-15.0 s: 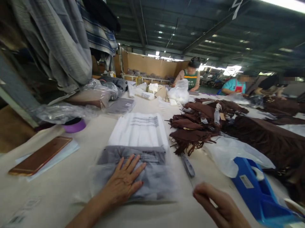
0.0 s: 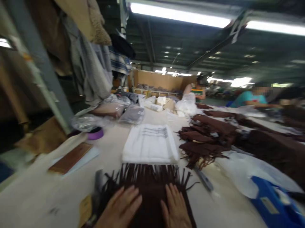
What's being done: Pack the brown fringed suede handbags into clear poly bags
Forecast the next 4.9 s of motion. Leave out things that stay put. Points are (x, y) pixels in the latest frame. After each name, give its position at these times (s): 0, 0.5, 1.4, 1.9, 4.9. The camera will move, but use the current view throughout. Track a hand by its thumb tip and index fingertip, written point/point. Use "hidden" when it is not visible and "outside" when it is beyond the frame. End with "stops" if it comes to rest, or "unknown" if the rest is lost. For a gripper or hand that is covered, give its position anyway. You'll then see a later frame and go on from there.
brown fringed suede handbag: (147, 203) (145, 209) (143, 219) (146, 220) (132, 214)
left hand: (112, 204)/(130, 187) (83, 193)/(105, 183) outside (59, 227)/outside outside
right hand: (162, 204)/(163, 189) (166, 212)/(161, 201) (170, 215)/(161, 204) (170, 214)/(161, 204) unknown

